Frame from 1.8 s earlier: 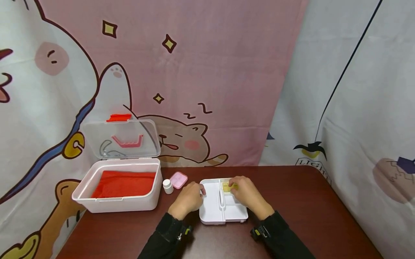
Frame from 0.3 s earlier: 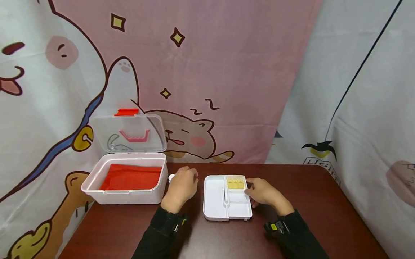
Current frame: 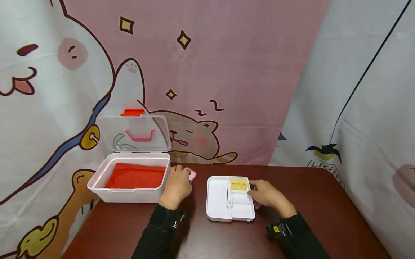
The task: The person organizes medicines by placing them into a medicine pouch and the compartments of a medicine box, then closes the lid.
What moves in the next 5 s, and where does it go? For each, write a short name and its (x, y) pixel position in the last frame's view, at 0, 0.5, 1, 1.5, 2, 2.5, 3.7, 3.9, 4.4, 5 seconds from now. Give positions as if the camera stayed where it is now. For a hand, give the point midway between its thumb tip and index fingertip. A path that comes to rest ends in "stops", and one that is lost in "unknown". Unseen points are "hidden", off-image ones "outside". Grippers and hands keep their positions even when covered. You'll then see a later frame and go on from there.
small white pill bottle: hidden hidden hidden (225, 184) (242, 203) (245, 209) stops
left hand: (191, 179) (187, 183) (196, 177) (228, 184) (245, 203) (247, 209) (238, 194) (223, 179) (197, 168) (194, 175)

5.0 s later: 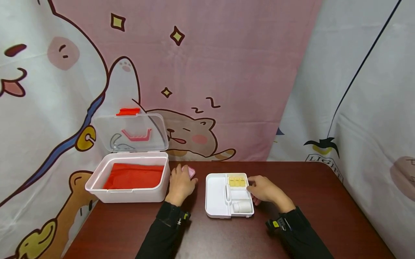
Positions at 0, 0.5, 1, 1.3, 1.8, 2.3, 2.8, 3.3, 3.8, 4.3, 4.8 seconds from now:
pink square pill case: (190, 172) (188, 172) (192, 175) (195, 168) (210, 173) (216, 184) (219, 191) (219, 193) (218, 194) (215, 194) (215, 194)
left hand: (193, 173) (192, 176) (192, 178) (196, 170) (213, 176) (219, 188) (219, 194) (219, 196) (219, 196) (213, 184) (207, 188)

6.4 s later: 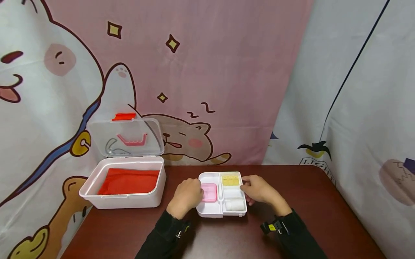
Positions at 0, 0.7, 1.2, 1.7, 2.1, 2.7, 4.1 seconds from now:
small white pill bottle: (235, 205) (196, 187) (159, 183) (137, 182) (131, 184) (124, 184) (116, 183)
pink square pill case: (208, 193) (172, 174) (137, 172) (117, 174) (111, 175) (106, 173) (99, 172)
yellow blister pack: (230, 181) (197, 162) (164, 159) (146, 160) (140, 162) (135, 161) (128, 159)
white compartment tray: (221, 194) (184, 176) (148, 173) (129, 173) (123, 174) (117, 174) (110, 173)
left hand: (202, 191) (162, 173) (131, 169) (111, 169) (104, 170) (99, 169) (90, 168)
right hand: (243, 185) (207, 167) (173, 164) (153, 165) (145, 170) (141, 170) (133, 169)

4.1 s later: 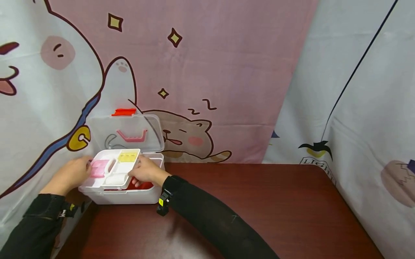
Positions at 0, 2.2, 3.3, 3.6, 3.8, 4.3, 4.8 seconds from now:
small white pill bottle: (115, 180) (116, 183) (120, 184) (132, 185) (146, 187) (185, 191) (216, 192)
pink square pill case: (98, 168) (100, 172) (102, 173) (112, 175) (123, 178) (160, 181) (189, 181)
yellow blister pack: (128, 156) (128, 160) (130, 161) (140, 162) (151, 164) (185, 167) (212, 167)
white compartment tray: (110, 170) (111, 172) (113, 173) (124, 175) (136, 177) (173, 180) (202, 181)
white first-aid box with clear lid: (124, 180) (124, 180) (126, 180) (136, 182) (147, 183) (186, 186) (216, 187)
left hand: (89, 165) (94, 165) (102, 149) (109, 151) (119, 153) (153, 156) (180, 156)
right hand: (133, 166) (146, 157) (167, 154) (176, 153) (187, 154) (221, 157) (250, 158)

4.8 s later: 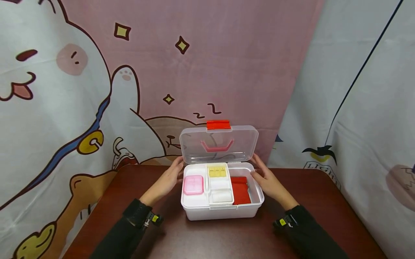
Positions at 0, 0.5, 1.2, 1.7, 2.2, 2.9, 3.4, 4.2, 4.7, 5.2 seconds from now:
small white pill bottle: (221, 196) (233, 192) (230, 189) (230, 189) hidden hidden hidden hidden hidden hidden
pink square pill case: (194, 185) (205, 180) (205, 176) (205, 176) (205, 176) (205, 176) (206, 172) (201, 171) stops
yellow blister pack: (217, 171) (229, 169) (228, 166) (228, 166) hidden hidden hidden hidden hidden hidden
white compartment tray: (207, 185) (219, 181) (218, 178) (218, 178) (218, 178) (218, 178) (218, 175) hidden hidden hidden
white first-aid box with clear lid: (222, 191) (234, 187) (232, 184) (232, 184) (232, 183) (233, 182) (231, 179) stops
left hand: (185, 160) (199, 155) (196, 154) (194, 153) (193, 159) (205, 170) (206, 169) (232, 186) stops
right hand: (254, 162) (267, 161) (266, 159) (272, 155) (266, 160) (264, 169) (263, 165) (236, 186) stops

